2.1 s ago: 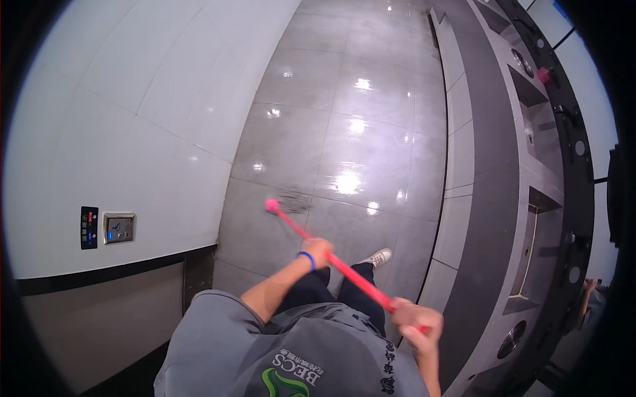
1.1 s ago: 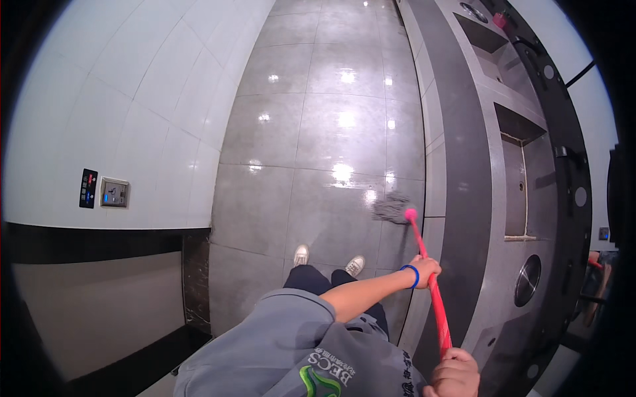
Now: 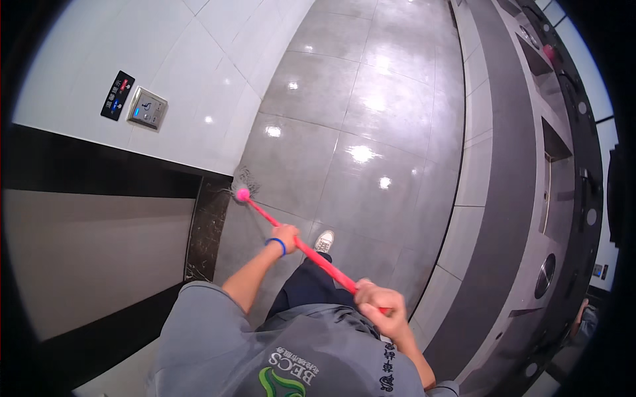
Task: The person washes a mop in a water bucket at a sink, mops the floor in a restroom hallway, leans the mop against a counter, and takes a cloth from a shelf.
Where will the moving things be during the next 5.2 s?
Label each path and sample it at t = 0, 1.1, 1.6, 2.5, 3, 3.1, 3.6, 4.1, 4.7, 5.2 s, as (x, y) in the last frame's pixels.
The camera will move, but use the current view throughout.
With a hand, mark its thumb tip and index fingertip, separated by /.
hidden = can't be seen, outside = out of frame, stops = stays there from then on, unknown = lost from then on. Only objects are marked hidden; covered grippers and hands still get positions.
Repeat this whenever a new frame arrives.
red-handled string mop: (272, 220) (356, 333) (180, 306) (194, 327) (337, 382) (365, 393) outside (216, 360) (259, 396) outside
left hand: (298, 241)/(295, 240) (398, 338)/(400, 336) (223, 290)/(221, 291) (231, 320)/(228, 321) (363, 378)/(362, 375) (384, 385)/(383, 383) (374, 396)/(375, 394) (243, 353)/(240, 351) (288, 389)/(285, 386) outside
right hand: (364, 308)/(377, 313) outside (209, 381)/(212, 381) (230, 394)/outside outside outside outside outside outside outside

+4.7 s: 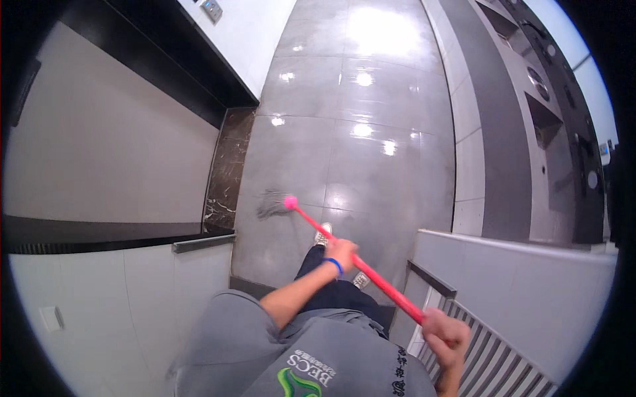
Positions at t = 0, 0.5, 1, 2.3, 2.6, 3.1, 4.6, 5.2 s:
red-handled string mop: (323, 231) (442, 295) (297, 299) (369, 381) (269, 366) (304, 389) (431, 340) (454, 207)
left hand: (356, 258)/(351, 256) (446, 317)/(445, 313) (337, 310)/(333, 307) (389, 380)/(388, 377) (293, 359)/(291, 356) (343, 391)/(339, 387) (344, 303)/(342, 294) (316, 255)/(314, 253)
right hand: (428, 340)/(435, 341) outside outside outside outside outside (416, 388)/(414, 390) (445, 291)/(447, 295)

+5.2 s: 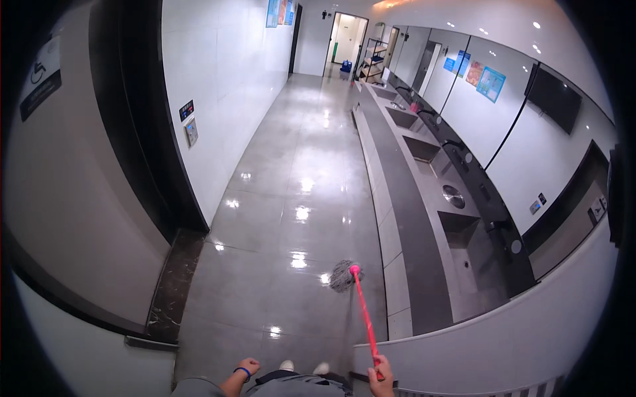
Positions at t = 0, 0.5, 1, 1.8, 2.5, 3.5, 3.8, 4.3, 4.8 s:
red-handled string mop: (365, 311) (376, 259) (390, 227) (381, 171) (377, 138) (363, 112) (359, 107) (356, 99) (353, 93)
left hand: (260, 366)/(257, 365) (259, 348)/(256, 350) (299, 295)/(297, 296) (297, 251)/(295, 256) (313, 217)/(310, 220) (318, 147)/(320, 148) (319, 136)/(320, 137) (313, 150)/(312, 153) (314, 125)/(314, 127)
right hand: (373, 369)/(376, 372) (372, 319)/(375, 313) (399, 271)/(399, 265) (397, 195)/(397, 194) (388, 154)/(388, 155) (374, 121)/(376, 123) (369, 115)/(370, 117) (362, 105)/(363, 107) (357, 99)/(359, 100)

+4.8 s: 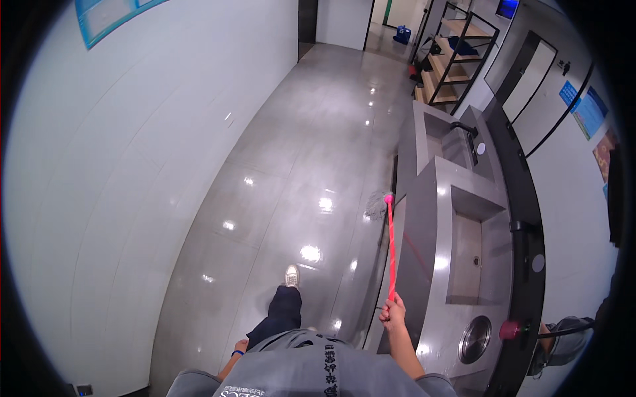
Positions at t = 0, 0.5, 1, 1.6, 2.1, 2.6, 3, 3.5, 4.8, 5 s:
red-handled string mop: (392, 246) (396, 205) (412, 144) (411, 102) (416, 61) (427, 53) (439, 64) (457, 107) (465, 114) (465, 114)
left hand: (248, 343)/(249, 344) (259, 256)/(259, 260) (286, 202)/(288, 205) (305, 158)/(307, 158) (309, 139)/(306, 142) (317, 99)/(317, 101) (339, 102)/(338, 105) (364, 85)/(362, 88) (465, 60)/(466, 59) (463, 49)/(462, 49)
right hand: (386, 302)/(394, 293) (413, 257)/(410, 255) (432, 139)/(433, 144) (412, 83)/(415, 88) (436, 39)/(435, 43) (454, 32)/(451, 35) (456, 51)/(455, 52) (471, 97)/(472, 99) (366, 89)/(364, 91) (368, 89)/(367, 91)

